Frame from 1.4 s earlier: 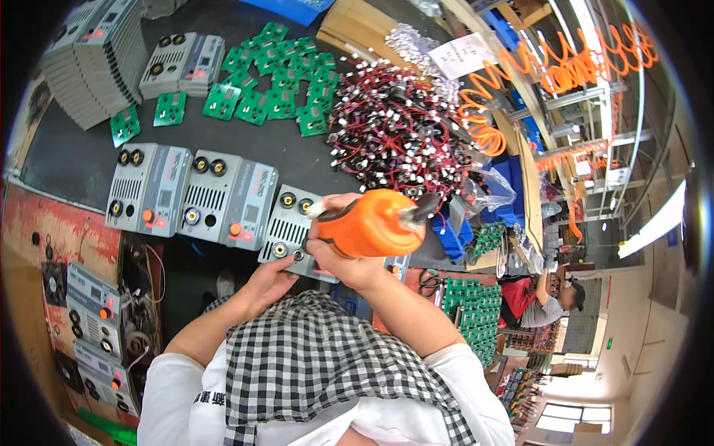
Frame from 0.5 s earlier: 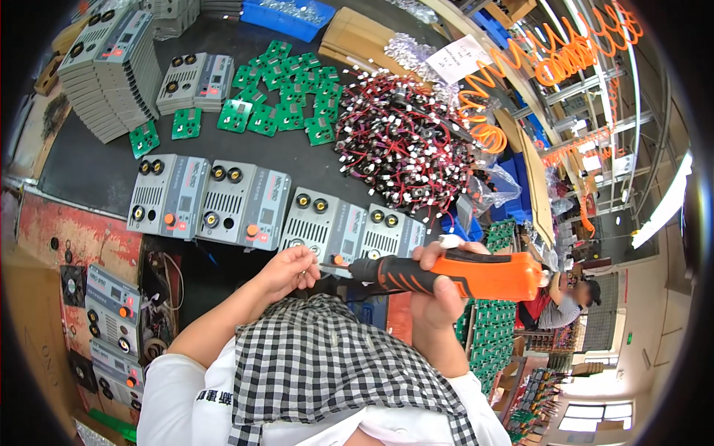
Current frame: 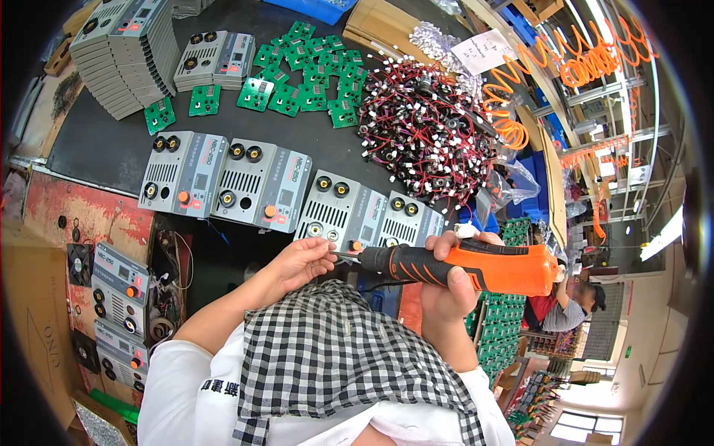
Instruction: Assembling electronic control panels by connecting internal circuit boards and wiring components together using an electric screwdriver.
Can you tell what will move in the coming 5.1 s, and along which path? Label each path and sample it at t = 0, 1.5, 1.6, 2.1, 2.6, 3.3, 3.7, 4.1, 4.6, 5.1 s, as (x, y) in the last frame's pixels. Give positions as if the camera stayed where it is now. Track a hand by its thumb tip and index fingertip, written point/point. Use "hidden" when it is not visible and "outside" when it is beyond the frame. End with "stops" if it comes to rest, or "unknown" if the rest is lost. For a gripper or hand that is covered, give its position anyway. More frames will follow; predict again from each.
orange electric screwdriver: (463, 266) (415, 226) (408, 223) (402, 212) (492, 270) (511, 277) (519, 276) (522, 279) (523, 297) (519, 263)
round socket connector with red wire: hidden hidden hidden hidden hidden hidden hidden hidden (415, 130) (338, 152)
left hand: (326, 245)/(329, 249) (322, 241)/(330, 238) (322, 241)/(330, 238) (317, 240)/(326, 239) (332, 245)/(338, 249) (355, 239)/(352, 244) (364, 234)/(359, 247) (392, 173)/(392, 179) (416, 132)/(412, 129) (331, 135)/(343, 143)
right hand: (457, 273)/(486, 231) (370, 237)/(397, 197) (366, 236)/(392, 197) (355, 233)/(379, 194) (475, 276)/(507, 246) (502, 285)/(524, 255) (508, 283)/(529, 256) (513, 283)/(531, 264) (521, 297)/(532, 283) (522, 269)/(534, 241)

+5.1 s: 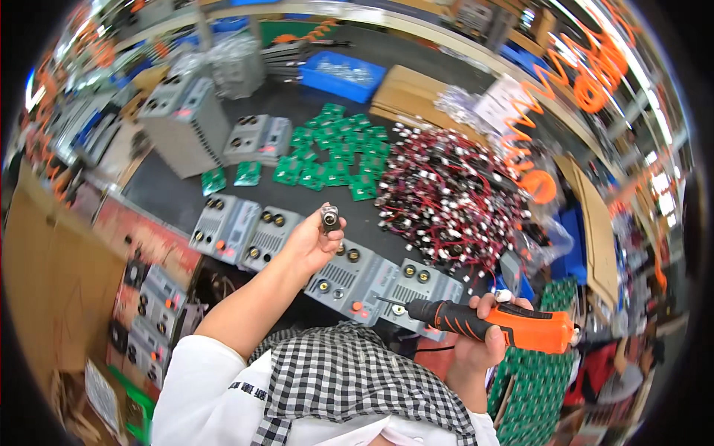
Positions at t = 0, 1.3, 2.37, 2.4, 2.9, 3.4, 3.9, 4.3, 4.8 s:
orange electric screwdriver: (496, 324) (268, 217) (243, 211) (249, 209) (208, 196) (253, 202) (273, 213) (267, 217) (276, 244)
round socket connector with red wire: (330, 220) (273, 281) (271, 274) (274, 272) hidden hidden hidden hidden hidden
grey control panel with orange knob: (271, 239) (271, 239) (272, 254) (275, 252) (297, 241) (304, 248) (310, 250) (308, 253) (268, 249)
left hand: (324, 205)/(334, 212) (274, 265)/(278, 281) (265, 273)/(273, 265) (267, 274)/(274, 267) (272, 245)/(285, 247) (298, 168)/(310, 174) (311, 186)/(323, 194) (301, 206)/(311, 215) (252, 280)/(268, 291)
right hand: (495, 331)/(522, 298) (253, 221)/(279, 184) (226, 222)/(240, 191) (228, 225)/(240, 195) (206, 222)/(206, 185) (210, 234)/(246, 194) (234, 240)/(271, 195) (228, 246)/(262, 200) (232, 255)/(247, 218)

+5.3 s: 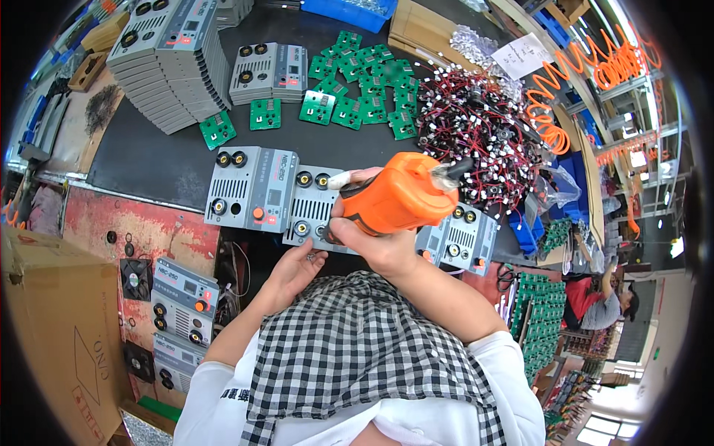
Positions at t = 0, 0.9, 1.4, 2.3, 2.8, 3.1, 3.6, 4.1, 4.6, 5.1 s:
orange electric screwdriver: (390, 198) (518, 211) (539, 253) (577, 300) (579, 301) (577, 303) (573, 299) (574, 295) (576, 301) (576, 303)
round socket connector with red wire: hidden hidden hidden hidden hidden hidden (521, 148) (518, 141) (515, 139) (501, 129)
grey control panel with orange knob: (321, 209) hidden hidden (342, 207) stops
left hand: (309, 239)/(318, 238) (417, 155)/(418, 159) (469, 185)/(467, 191) (414, 232)/(407, 246) (483, 184)/(478, 195) (517, 178)/(517, 172) (522, 158)/(517, 141) (520, 146)/(515, 142) (522, 151)/(518, 139) (511, 175)/(506, 163)
right hand: (337, 228)/(355, 180) (475, 278)/(493, 195) (514, 266)/(548, 239) (547, 304)/(584, 276) (568, 305)/(584, 289) (571, 306)/(580, 292) (568, 299)/(574, 288) (569, 296)/(575, 284) (570, 302)/(580, 288) (571, 302)/(578, 293)

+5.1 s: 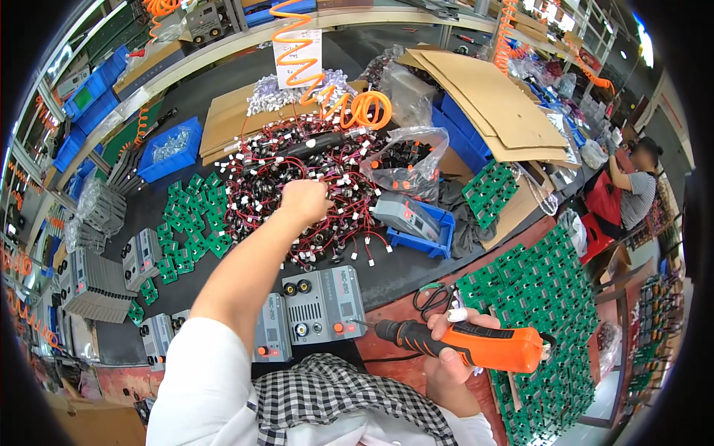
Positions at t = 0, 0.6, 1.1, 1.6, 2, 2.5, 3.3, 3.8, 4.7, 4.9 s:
orange electric screwdriver: (469, 342) (377, 366) (267, 400) (191, 404) (117, 384) (89, 349) (96, 332) (93, 336) (96, 352) (101, 361)
round socket connector with red wire: (238, 197) (183, 229) (173, 275) (124, 314) (166, 402) (172, 373) (158, 361) stops
left hand: (329, 204)/(316, 196) (183, 221)/(192, 230) (183, 273)/(180, 265) (139, 309)/(141, 304) (179, 393)/(181, 391) (182, 366)/(183, 362) (168, 361)/(167, 352) (166, 361)/(165, 352) (176, 374)/(177, 368) (172, 378)/(172, 372)
right hand: (444, 354)/(477, 316) (359, 381)/(396, 327) (254, 411)/(279, 362) (185, 413)/(185, 370) (112, 398)/(102, 350) (91, 357)/(81, 330) (97, 340)/(91, 320) (98, 348)/(91, 331) (96, 358)/(87, 334) (100, 365)/(90, 339)

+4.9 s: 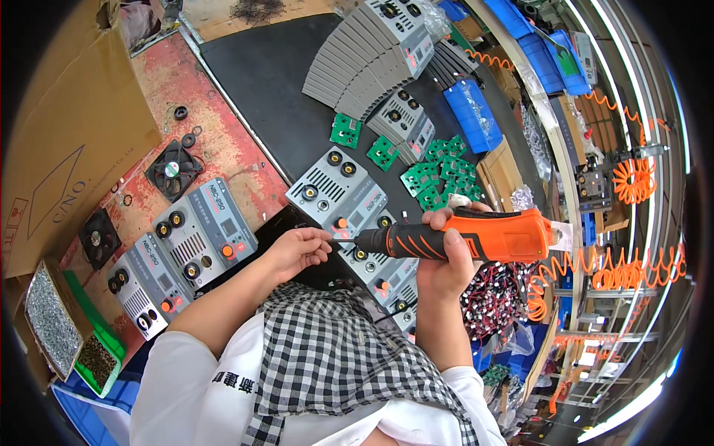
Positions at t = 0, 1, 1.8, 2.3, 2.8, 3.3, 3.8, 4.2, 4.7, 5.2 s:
orange electric screwdriver: (457, 237) (443, 207) (384, 152) (473, 260) (503, 329) (513, 359) (515, 373) (521, 364) (488, 361) (241, 273)
round socket connector with red wire: (429, 241) (429, 241) (429, 241) (429, 241) (429, 241) (429, 241) (424, 241) (450, 273) (272, 311) (253, 294)
left hand: (320, 241)/(328, 239) (308, 214)/(317, 235) (308, 207)/(315, 210) (328, 245)/(336, 247) (382, 272)/(380, 277) (425, 233)/(415, 241) (425, 250)/(418, 237) (448, 284)/(448, 272) (270, 305)/(275, 305) (227, 268)/(231, 265)
right hand: (452, 234)/(475, 200) (415, 202)/(443, 170) (339, 170)/(359, 139) (468, 256)/(490, 228) (508, 335)/(528, 313) (512, 362)/(530, 349) (515, 377)/(526, 367) (529, 371)/(538, 354) (498, 376)/(524, 329) (213, 281)/(226, 212)

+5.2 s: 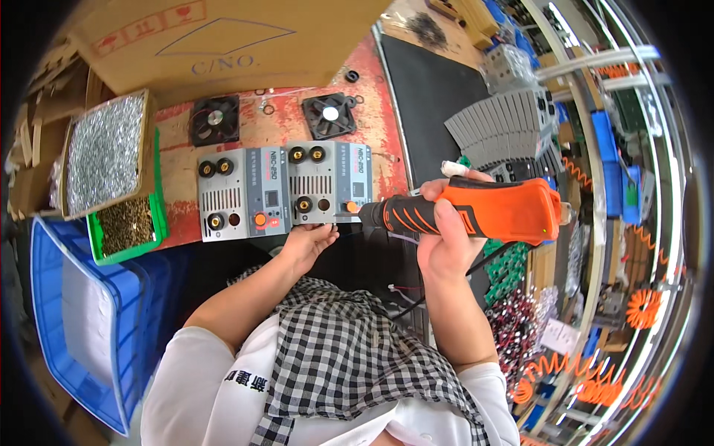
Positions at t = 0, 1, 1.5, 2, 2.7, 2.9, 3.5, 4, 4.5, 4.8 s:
orange electric screwdriver: (463, 212) (411, 175) (393, 165) (466, 240) (463, 238) (453, 238) (411, 212) (373, 234) (467, 258) (516, 337)
round socket connector with red wire: (341, 256) (324, 214) (323, 213) (321, 216) (321, 216) (321, 216) (322, 215) (320, 214) (333, 206) (333, 206)
left hand: (327, 221)/(330, 221) (321, 226)/(319, 221) (320, 223)/(320, 215) (330, 237)/(337, 236) (326, 229)/(331, 233) (322, 232)/(325, 242) (311, 223)/(322, 226) (317, 221)/(325, 220) (318, 245)/(325, 247) (393, 260)/(393, 264)
right hand: (437, 206)/(471, 171) (371, 177)/(395, 141) (350, 181)/(371, 146) (456, 236)/(479, 196) (457, 237)/(478, 195) (444, 239)/(464, 193) (365, 219)/(394, 176) (314, 245)/(335, 199) (415, 261)/(458, 222) (485, 324)/(525, 315)

